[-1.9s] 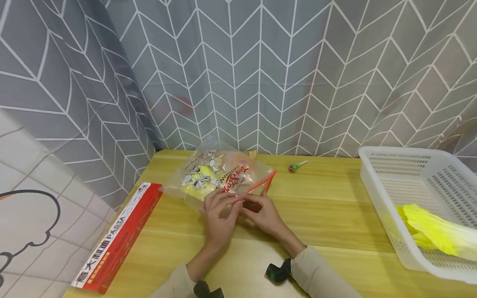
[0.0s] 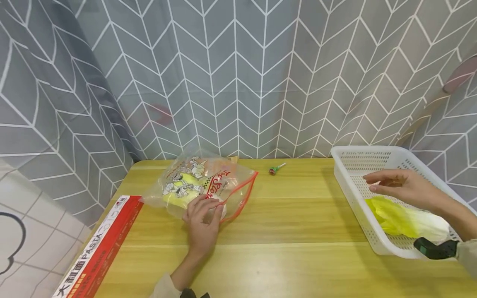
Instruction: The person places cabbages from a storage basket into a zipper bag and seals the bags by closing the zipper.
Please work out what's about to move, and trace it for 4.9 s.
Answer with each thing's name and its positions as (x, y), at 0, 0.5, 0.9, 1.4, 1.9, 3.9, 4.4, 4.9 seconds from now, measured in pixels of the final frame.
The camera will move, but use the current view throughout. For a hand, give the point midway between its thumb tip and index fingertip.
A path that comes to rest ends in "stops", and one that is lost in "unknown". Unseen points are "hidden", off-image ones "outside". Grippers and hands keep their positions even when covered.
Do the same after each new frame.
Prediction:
yellow and white napa cabbage: (407, 220) (407, 220) (405, 219) (402, 210) (388, 191) (399, 172) (391, 154) (350, 148)
right hand: (369, 185) (395, 200) (394, 208) (398, 199) (382, 182) (416, 166) (410, 154) (371, 150)

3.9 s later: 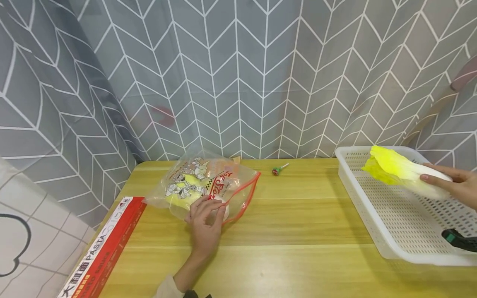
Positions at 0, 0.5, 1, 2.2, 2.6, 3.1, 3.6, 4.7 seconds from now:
yellow and white napa cabbage: (405, 172) (396, 154) (353, 148) (279, 168) (277, 172) (272, 185) (268, 208) (260, 203)
right hand: (423, 165) (417, 154) (376, 150) (296, 170) (295, 174) (290, 185) (281, 200) (271, 200)

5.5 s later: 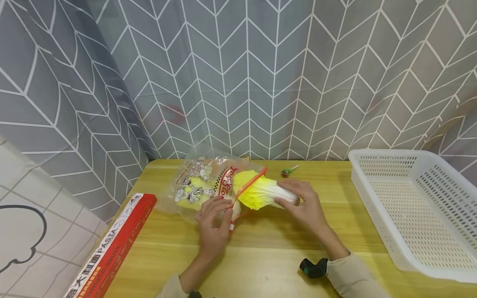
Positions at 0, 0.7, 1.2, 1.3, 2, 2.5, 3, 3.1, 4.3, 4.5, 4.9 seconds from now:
clear Toy Story zipper bag with red seal: (212, 185) (216, 185) (214, 185) (214, 185) (214, 185) (218, 186) (222, 189) (223, 189) (224, 188) stops
yellow and white napa cabbage: (263, 190) (259, 190) (258, 191) (258, 191) (254, 189) (252, 187) (254, 186) (253, 186) (251, 183) stops
yellow and white napa cabbage: (204, 199) (207, 199) (207, 199) (207, 199) (206, 198) (210, 200) (217, 202) (218, 202) (220, 201) stops
left hand: (231, 209) (237, 214) (235, 211) (235, 211) (236, 214) (240, 218) (246, 223) (246, 223) stops

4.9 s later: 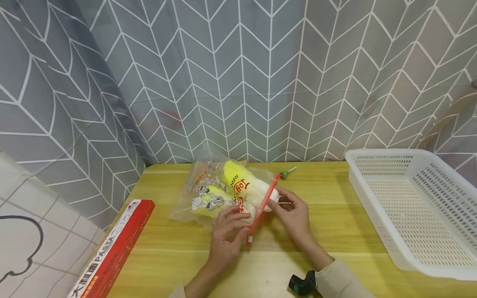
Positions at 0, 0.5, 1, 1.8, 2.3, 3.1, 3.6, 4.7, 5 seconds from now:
clear Toy Story zipper bag with red seal: (225, 192) (223, 195) (224, 195) (222, 201) (221, 200) (222, 203) (223, 204) (233, 209) (235, 209)
yellow and white napa cabbage: (221, 205) (220, 208) (221, 207) (219, 210) (218, 210) (221, 212) (222, 213) (235, 217) (234, 219)
left hand: (248, 229) (248, 230) (249, 230) (255, 231) (250, 226) (221, 201) (221, 200) (226, 196) (231, 192)
right hand: (270, 196) (269, 195) (268, 193) (265, 197) (270, 200) (274, 200) (281, 202) (297, 199) (294, 201)

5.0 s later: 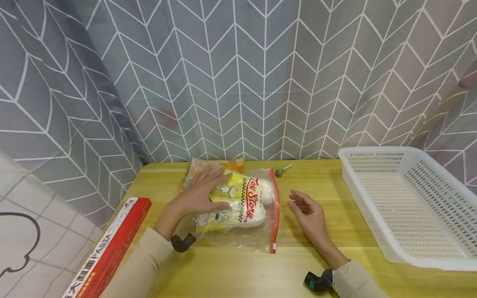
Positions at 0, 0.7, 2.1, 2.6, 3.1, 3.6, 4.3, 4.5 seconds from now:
clear Toy Story zipper bag with red seal: (231, 206) (228, 207) (254, 221) (250, 221) (260, 225) stops
yellow and white napa cabbage: (244, 187) (243, 188) (240, 199) (239, 199) (246, 203) stops
yellow and white napa cabbage: (230, 215) (228, 217) (263, 222) (262, 221) (272, 225) stops
left hand: (228, 190) (223, 196) (234, 215) (230, 218) (238, 230) (231, 213) (231, 185) (234, 187)
right hand: (289, 198) (277, 215) (293, 190) (298, 200) (300, 195) stops

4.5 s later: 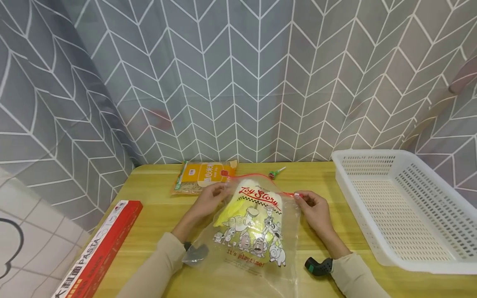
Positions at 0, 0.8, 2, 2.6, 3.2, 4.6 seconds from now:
clear Toy Story zipper bag with red seal: (252, 228) (252, 226) (233, 217) (232, 217) (233, 218) (236, 227)
yellow and white napa cabbage: (237, 205) (236, 207) (213, 222) (213, 221) (214, 222) (217, 224)
yellow and white napa cabbage: (265, 226) (270, 225) (250, 231) (250, 230) (248, 227) (249, 235)
left hand: (228, 190) (216, 185) (188, 176) (182, 174) (237, 156) (262, 171)
right hand: (293, 196) (299, 177) (287, 168) (282, 165) (268, 161) (268, 169)

